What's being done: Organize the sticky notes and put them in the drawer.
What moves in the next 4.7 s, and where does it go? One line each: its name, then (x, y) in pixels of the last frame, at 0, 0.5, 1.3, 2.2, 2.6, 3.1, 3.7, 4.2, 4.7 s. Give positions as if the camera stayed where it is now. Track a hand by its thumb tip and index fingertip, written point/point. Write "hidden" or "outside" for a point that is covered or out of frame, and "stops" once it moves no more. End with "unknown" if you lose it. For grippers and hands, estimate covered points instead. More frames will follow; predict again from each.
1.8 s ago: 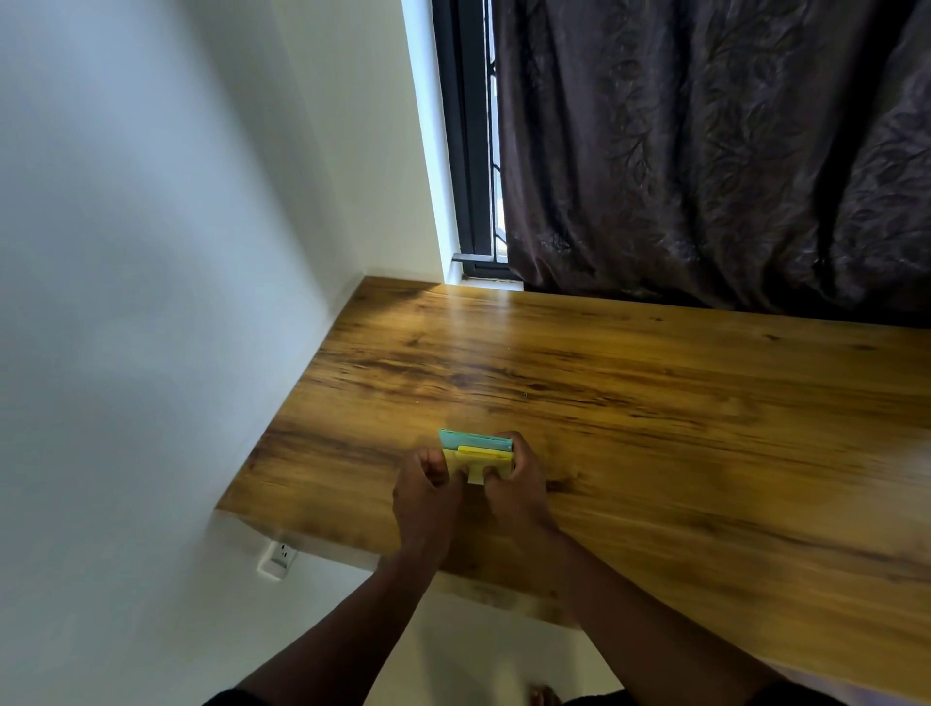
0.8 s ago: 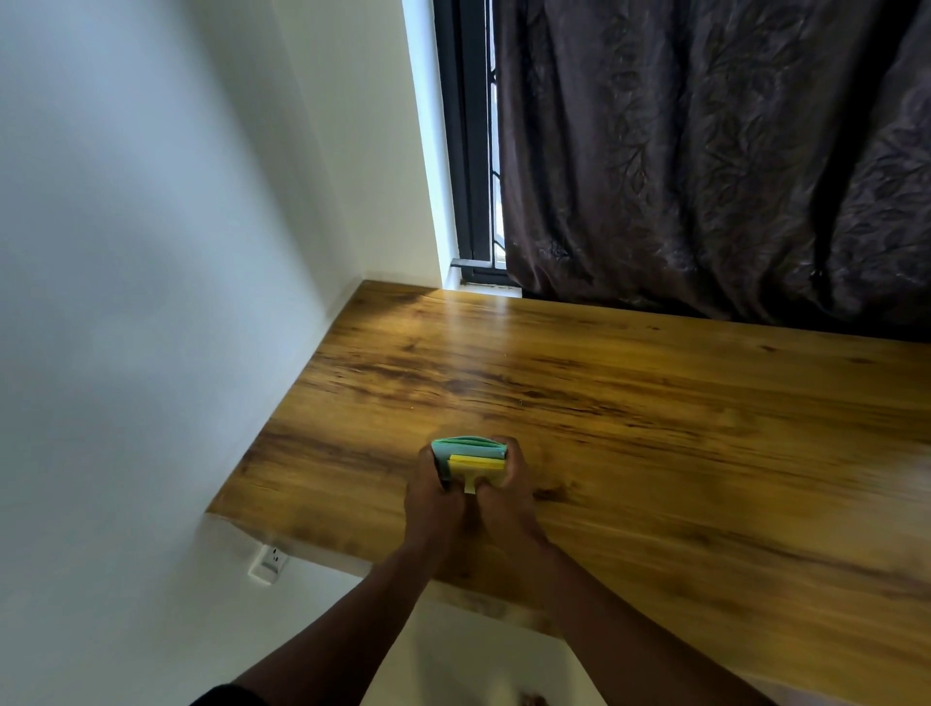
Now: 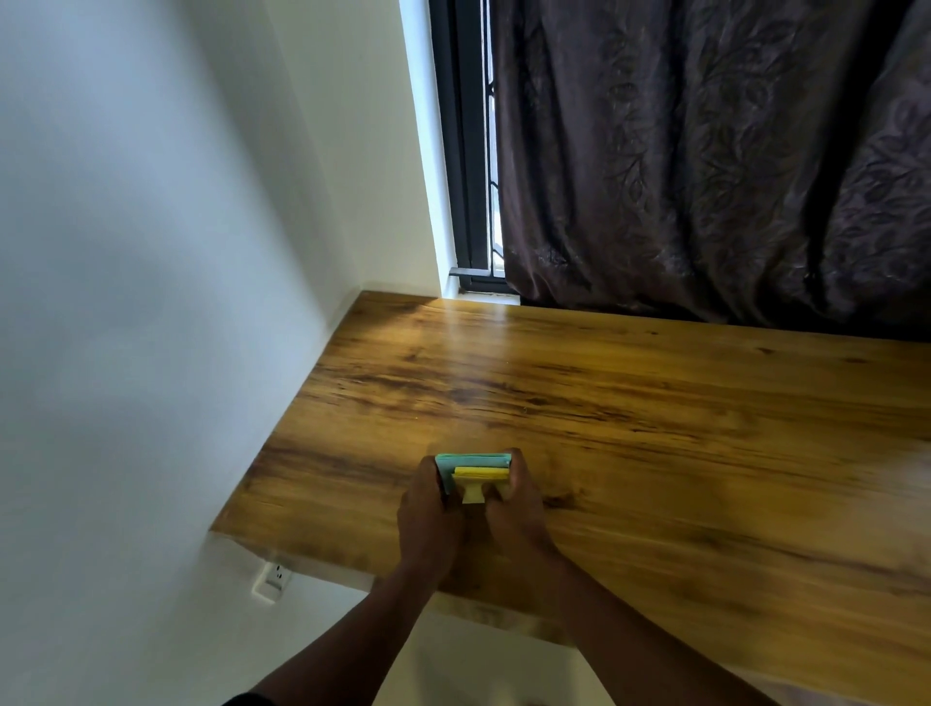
stack of yellow and blue sticky notes: (474, 475) (478, 474) (479, 472) (459, 527) (473, 598) (507, 585) (518, 534) (510, 544) (512, 545)
left hand: (459, 492)/(455, 466) (472, 501)/(457, 461) (470, 496)/(456, 464) (447, 569)/(443, 517) (442, 628)/(444, 612) (403, 603)/(442, 619) (504, 644)/(501, 664) (505, 587)/(481, 510) (455, 659)/(466, 675)
right hand: (487, 492)/(497, 450) (493, 488)/(504, 451) (499, 495)/(503, 451) (468, 530)/(478, 512) (490, 605)/(493, 581) (529, 595)/(527, 575) (534, 536)/(550, 515) (525, 540)/(558, 523) (471, 674)/(477, 705)

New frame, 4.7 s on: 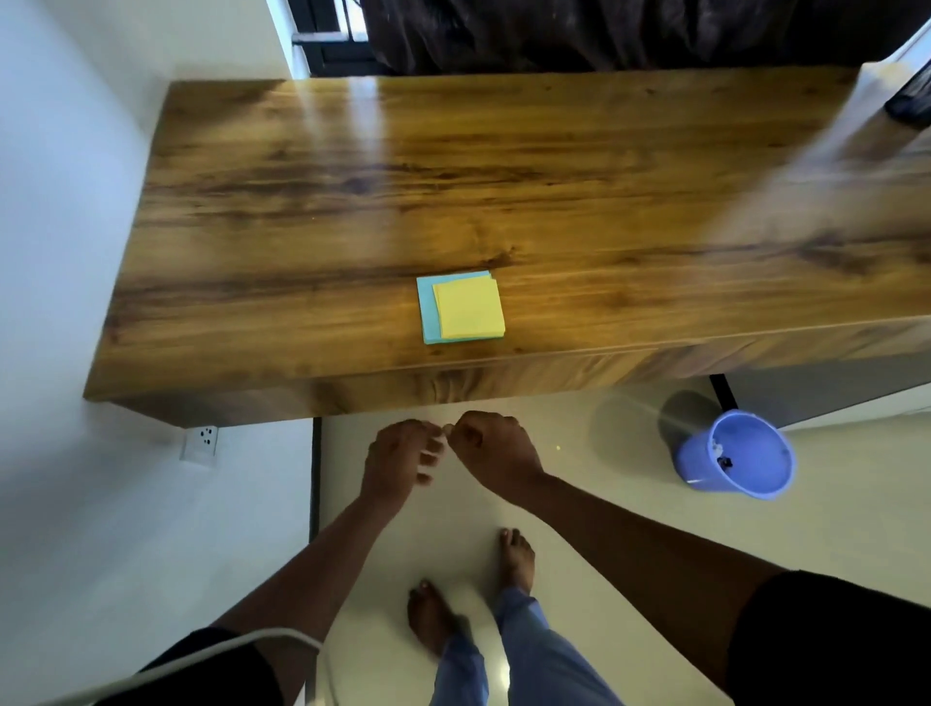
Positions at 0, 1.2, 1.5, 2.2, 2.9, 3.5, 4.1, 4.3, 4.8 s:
wooden desk drawer: (415, 389) (417, 442) (418, 475) (420, 463) (424, 495) (431, 526) (433, 546) (433, 550) (444, 563)
left hand: (432, 423)/(444, 435) (415, 518)/(433, 516) (456, 560)/(449, 585) (431, 507)/(423, 493) (444, 610)/(433, 588) (455, 700)/(442, 675) outside outside (411, 383)/(419, 382)
right hand: (450, 430)/(462, 449) (499, 502)/(489, 502) (462, 559)/(464, 561) (452, 510)/(461, 470) (476, 612)/(489, 586) (484, 702)/(506, 679) outside outside (498, 374)/(493, 380)

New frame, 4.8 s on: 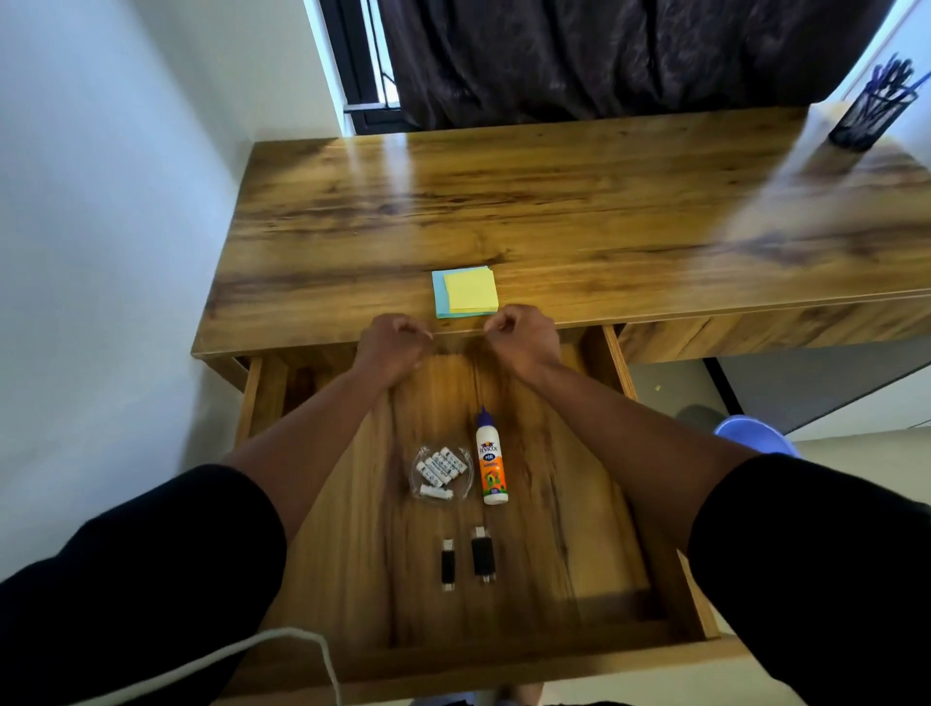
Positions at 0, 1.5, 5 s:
stack of yellow and blue sticky notes: (465, 291) (435, 344) (361, 415)
wooden desk drawer: (458, 509) (458, 509) (437, 454)
left hand: (424, 336)/(430, 336) (424, 353)/(405, 353) (475, 601)/(464, 473)
right hand: (489, 328)/(485, 332) (447, 348)/(482, 335) (495, 604)/(467, 507)

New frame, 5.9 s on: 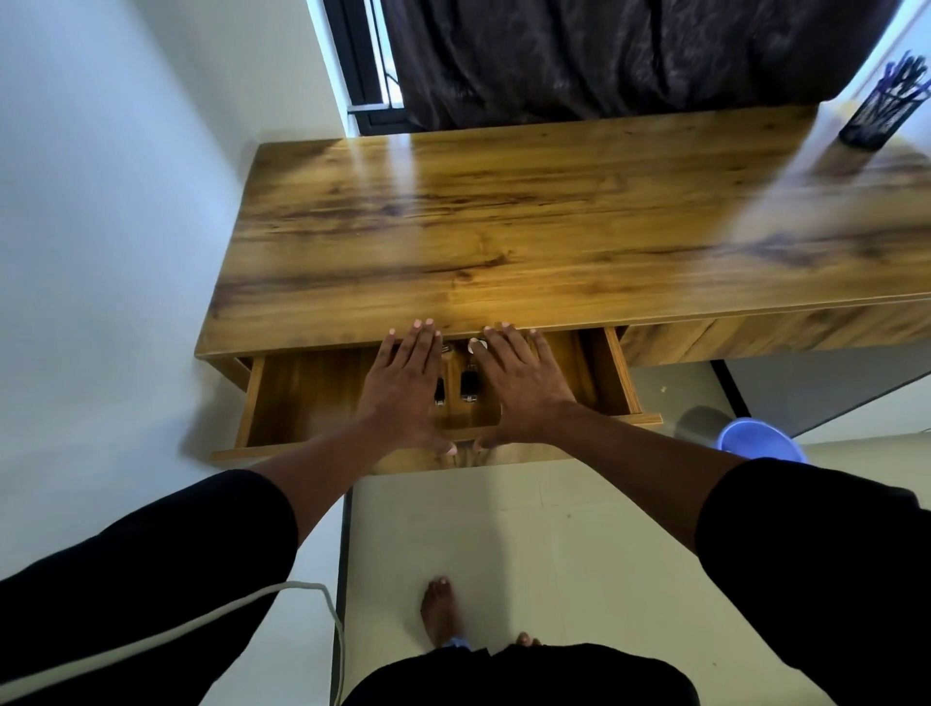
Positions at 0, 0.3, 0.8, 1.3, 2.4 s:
wooden desk drawer: (439, 400) (437, 385) (435, 379) (432, 372) (439, 354)
left hand: (465, 444)/(435, 330) (457, 418)/(434, 311) (452, 397)/(435, 307) (447, 378)/(434, 309) (412, 366)/(418, 348)
right hand: (472, 442)/(479, 337) (469, 414)/(477, 316) (467, 397)/(470, 315) (465, 375)/(467, 314) (473, 351)/(477, 330)

